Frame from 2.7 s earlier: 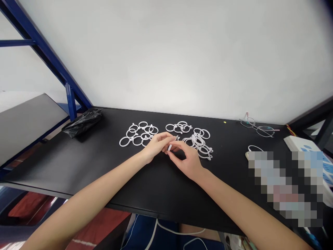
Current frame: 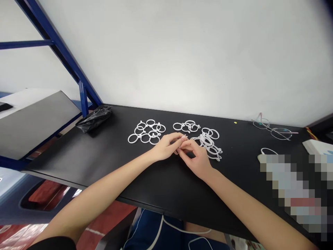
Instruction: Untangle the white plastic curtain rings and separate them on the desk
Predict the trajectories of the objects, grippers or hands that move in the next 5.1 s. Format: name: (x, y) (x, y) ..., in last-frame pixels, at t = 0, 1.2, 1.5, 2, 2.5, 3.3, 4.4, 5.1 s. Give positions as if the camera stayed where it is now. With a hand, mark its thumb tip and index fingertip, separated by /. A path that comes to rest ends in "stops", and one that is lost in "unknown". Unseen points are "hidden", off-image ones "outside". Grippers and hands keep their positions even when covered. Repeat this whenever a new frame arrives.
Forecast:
left hand: (186, 138)/(187, 144) (186, 138)/(185, 144) (182, 136)/(184, 145) (188, 150)/(192, 140) (190, 150)/(193, 146) (170, 135)/(173, 135) (174, 141)/(181, 143) (182, 144)/(181, 139)
right hand: (180, 149)/(181, 150) (181, 147)/(184, 142) (180, 147)/(182, 138) (184, 143)/(183, 141) (184, 142)/(186, 146) (186, 142)/(185, 141) (181, 146)/(179, 148) (185, 142)/(183, 138)

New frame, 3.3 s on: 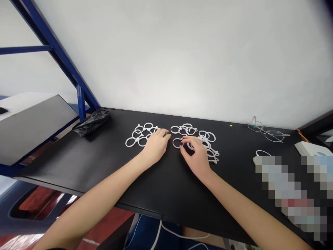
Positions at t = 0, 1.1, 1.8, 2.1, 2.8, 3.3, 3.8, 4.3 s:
left hand: (167, 138)/(170, 138) (170, 144)/(178, 146) (179, 148)/(178, 142) (180, 148)/(179, 140) (177, 146)/(178, 148) (179, 144)/(180, 148) (173, 143)/(176, 150) (175, 141)/(176, 147)
right hand: (183, 145)/(182, 144) (177, 149)/(176, 151) (182, 145)/(180, 141) (185, 145)/(179, 140) (183, 146)/(180, 148) (183, 146)/(182, 145) (180, 150)/(179, 153) (181, 148)/(180, 148)

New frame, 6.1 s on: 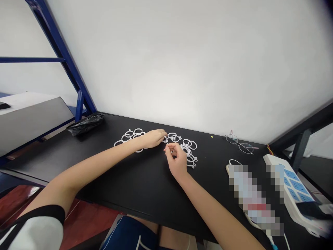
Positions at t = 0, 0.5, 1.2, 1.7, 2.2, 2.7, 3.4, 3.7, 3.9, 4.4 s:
white plastic curtain ring: (165, 138) (170, 143) (169, 153) (164, 154) (163, 156) (156, 136) (151, 135) hidden hidden hidden
left hand: (163, 136)/(167, 138) (169, 140)/(166, 143) (174, 161)/(174, 150) (167, 152)/(168, 156) (168, 154)/(167, 158) (150, 127)/(160, 139) (145, 128)/(154, 134) (148, 130)/(155, 134) (151, 129)/(157, 135) (167, 137)/(167, 137)
right hand: (167, 147)/(166, 148) (170, 146)/(167, 151) (178, 142)/(177, 159) (172, 150)/(172, 164) (172, 152)/(171, 165) (175, 152)/(177, 167) (177, 150)/(179, 166) (177, 150)/(178, 166) (178, 148)/(179, 165) (180, 153)/(177, 160)

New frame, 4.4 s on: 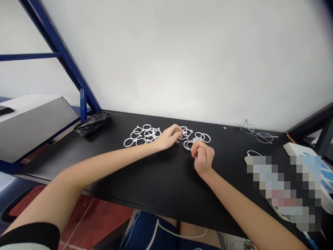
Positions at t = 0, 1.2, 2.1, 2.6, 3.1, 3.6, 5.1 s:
white plastic curtain ring: (182, 135) (176, 149) (175, 150) (175, 150) (172, 148) (172, 149) (151, 132)
left hand: (180, 132)/(180, 132) (177, 154)/(183, 146) (177, 152)/(180, 146) (178, 153)/(181, 145) (175, 147)/(177, 150) (176, 147)/(178, 152) (158, 131)/(168, 131)
right hand: (197, 148)/(195, 156) (183, 144)/(186, 153) (184, 145)/(188, 156) (185, 146)/(185, 156) (181, 145)/(186, 157) stops

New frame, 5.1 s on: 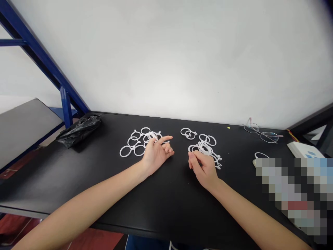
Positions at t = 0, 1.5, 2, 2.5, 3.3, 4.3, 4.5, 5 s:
white plastic curtain ring: (186, 131) (184, 132) (177, 144) (173, 155) (171, 155) (163, 143) (149, 146) (148, 140)
left hand: (159, 137)/(172, 137) (157, 132)/(174, 136) (168, 134)/(178, 144) (178, 152)/(179, 157) (174, 149)/(175, 159) (165, 136)/(175, 146) (158, 135)/(173, 140) (154, 132)/(171, 135)
right hand: (190, 153)/(193, 169) (183, 136)/(181, 130) (182, 150)/(180, 145) (181, 163)/(176, 155) (178, 163)/(180, 174) (183, 156)/(181, 152) (184, 157)/(182, 153) (186, 157)/(183, 154)

